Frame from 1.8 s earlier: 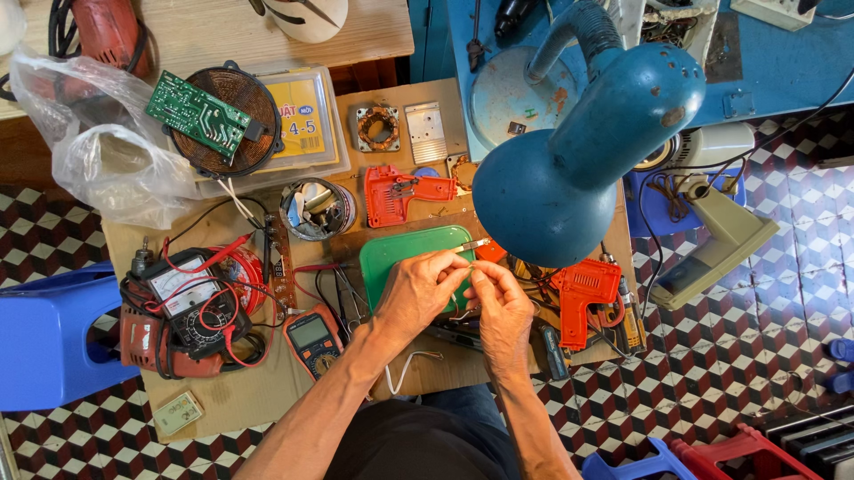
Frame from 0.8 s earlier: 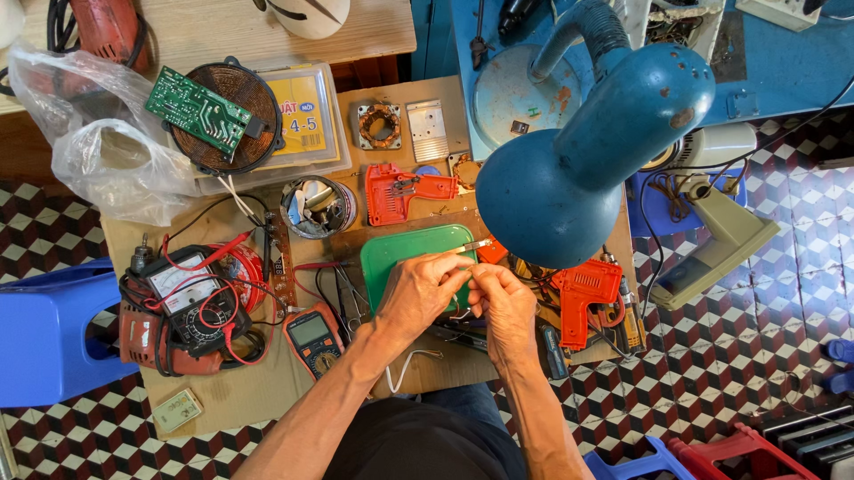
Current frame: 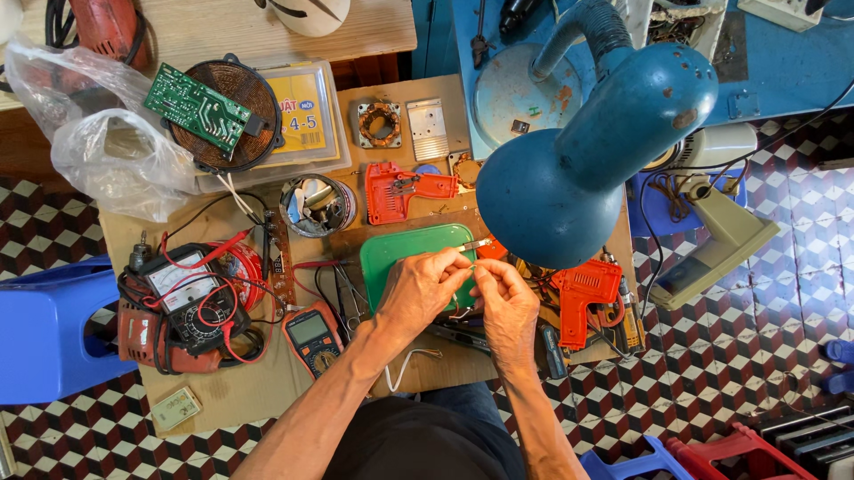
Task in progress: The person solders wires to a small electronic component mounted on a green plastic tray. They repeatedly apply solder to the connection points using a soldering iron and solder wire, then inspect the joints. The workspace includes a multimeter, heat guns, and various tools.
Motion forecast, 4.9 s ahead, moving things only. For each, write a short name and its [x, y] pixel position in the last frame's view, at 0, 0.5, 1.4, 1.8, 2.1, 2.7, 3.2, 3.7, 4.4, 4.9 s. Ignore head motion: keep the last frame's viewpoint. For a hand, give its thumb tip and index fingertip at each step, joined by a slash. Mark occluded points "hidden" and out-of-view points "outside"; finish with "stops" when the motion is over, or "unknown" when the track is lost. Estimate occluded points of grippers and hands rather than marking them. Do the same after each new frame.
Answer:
right hand: [479, 270]/[475, 264] [479, 272]/[475, 267] [475, 288]/[472, 268] [494, 281]/[486, 272] [496, 277]/[481, 274] [483, 272]/[476, 272] [484, 270]/[474, 275] [506, 268]/[496, 263] [485, 278]/[475, 274] [495, 282]/[485, 282]

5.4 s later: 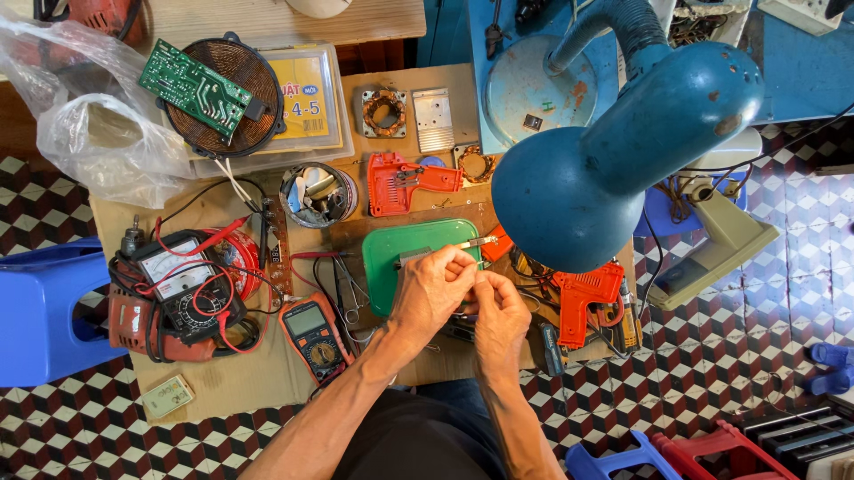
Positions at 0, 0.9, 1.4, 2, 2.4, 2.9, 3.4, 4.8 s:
small grey transformer with copper prongs and wire leads: [418, 260] [418, 260] [417, 262] [434, 266] [442, 269] stops
left hand: [474, 267]/[471, 262] [472, 265]/[469, 261] [473, 267]/[468, 261] [439, 261]/[446, 237] [431, 279]/[429, 253] [447, 289]/[446, 245] stops
right hand: [480, 276]/[472, 276] [483, 280]/[473, 275] [482, 277]/[472, 274] [510, 296]/[506, 289] [482, 286]/[474, 275] [471, 280]/[463, 274] [476, 270]/[470, 259] [467, 269]/[461, 274]

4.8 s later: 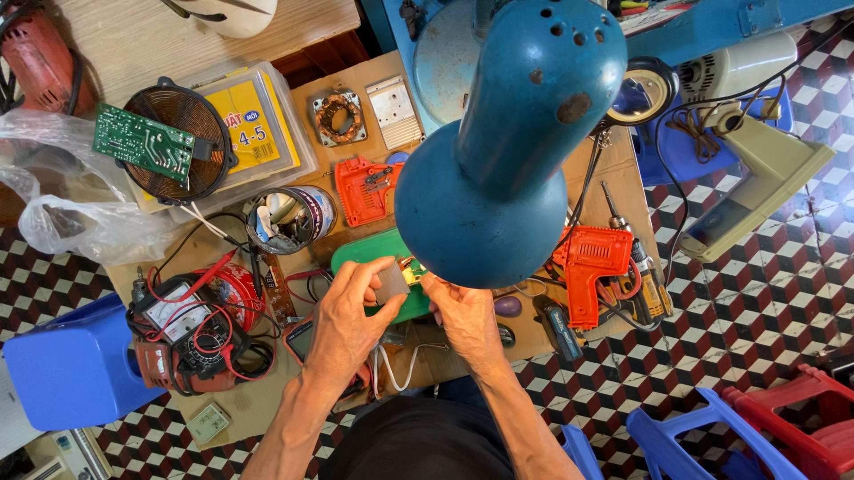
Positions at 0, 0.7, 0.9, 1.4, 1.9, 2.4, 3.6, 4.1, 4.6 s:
small grey transformer with copper prongs and wire leads: [396, 279] [394, 279] [393, 279] [393, 280] [393, 279] [393, 278] [403, 289] [412, 287] [416, 288]
left hand: [401, 302]/[390, 260] [400, 302]/[390, 261] [399, 303]/[390, 261] [399, 302]/[390, 262] [399, 303]/[390, 261] [399, 301]/[388, 260] [450, 294]/[448, 285] stops
right hand: [425, 276]/[423, 280] [427, 279]/[422, 280] [425, 279]/[422, 282] [427, 281]/[421, 282] [425, 280]/[422, 280] [424, 280]/[420, 280] [497, 301]/[497, 298] [499, 299]/[495, 295] [494, 290]/[488, 284]

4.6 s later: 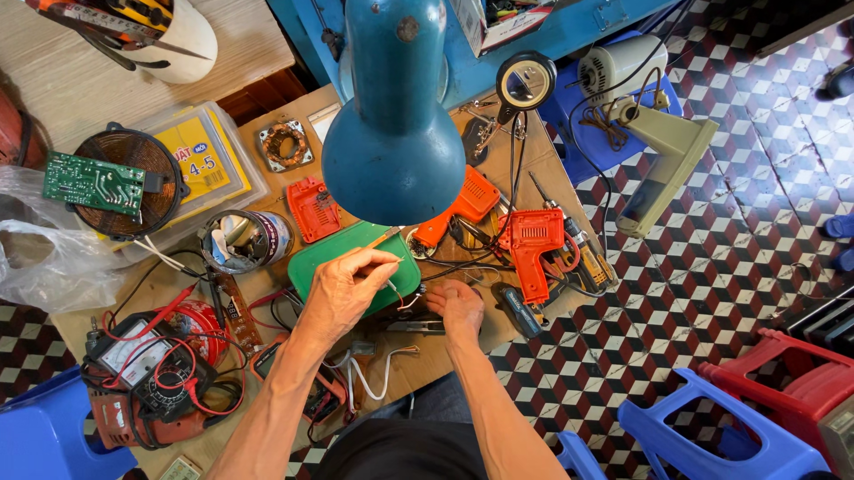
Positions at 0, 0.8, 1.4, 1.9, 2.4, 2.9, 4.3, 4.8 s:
green utility knife: [412, 325] [412, 325] [412, 325] [396, 332] [400, 300] [332, 287] [319, 302] [323, 308]
small grey transformer with copper prongs and wire leads: [358, 263] [353, 263] [355, 259] [350, 263] [337, 258] [330, 258] stops
left hand: [392, 269]/[392, 264] [389, 269]/[389, 262] [388, 264]/[387, 260] [386, 265]/[383, 262] [377, 261]/[375, 259] [371, 264]/[368, 261] stops
right hand: [449, 286]/[444, 282] [443, 319]/[440, 303] [481, 286]/[483, 280] [436, 344]/[427, 326] [439, 322]/[449, 283] [396, 290]/[398, 258] [396, 271]/[393, 249] [388, 279]/[390, 254]

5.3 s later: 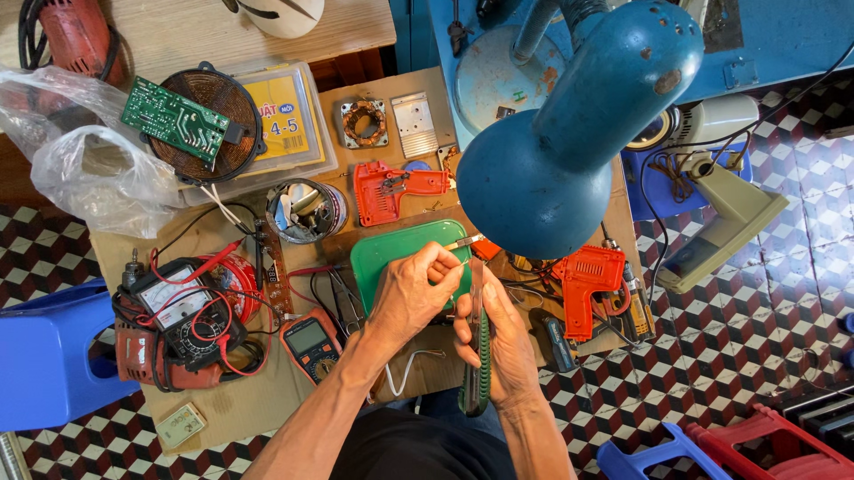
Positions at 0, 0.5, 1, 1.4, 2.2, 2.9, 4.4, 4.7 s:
green utility knife: [478, 344] [478, 351] [477, 351] [471, 352] [479, 349] [476, 348] [497, 347] [494, 350]
right hand: [492, 287]/[472, 259] [486, 289]/[467, 262] [486, 290]/[467, 262] [473, 290]/[464, 268] [487, 286]/[464, 260] [488, 287]/[475, 270] [489, 293]/[469, 271] [483, 296]/[472, 272]

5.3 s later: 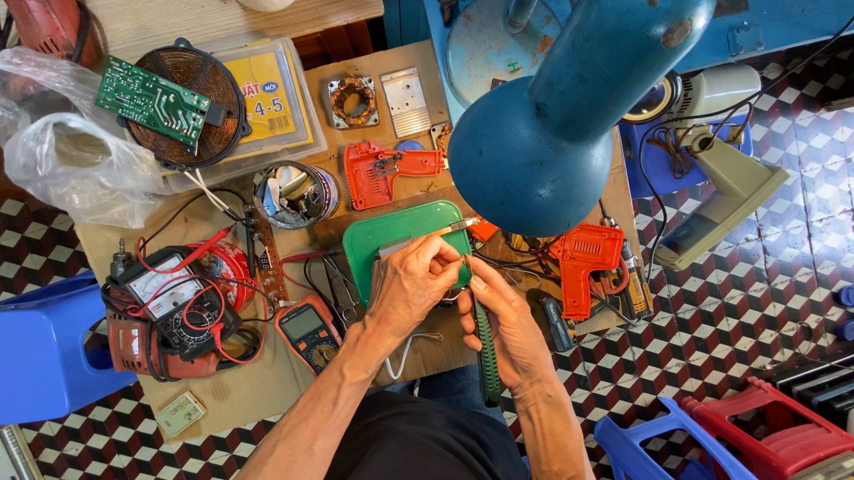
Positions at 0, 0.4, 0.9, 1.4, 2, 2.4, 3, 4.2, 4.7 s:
green utility knife: [486, 340] [485, 339] [485, 338] [487, 337] [490, 318] [496, 314] [479, 325] stops
right hand: [478, 282]/[463, 258] [482, 281]/[464, 258] [484, 280]/[466, 256] [484, 278]/[465, 254] [469, 280]/[465, 248] [472, 276]/[463, 249] [482, 266]/[467, 252] [461, 262]/[457, 240] [467, 255]/[452, 243]

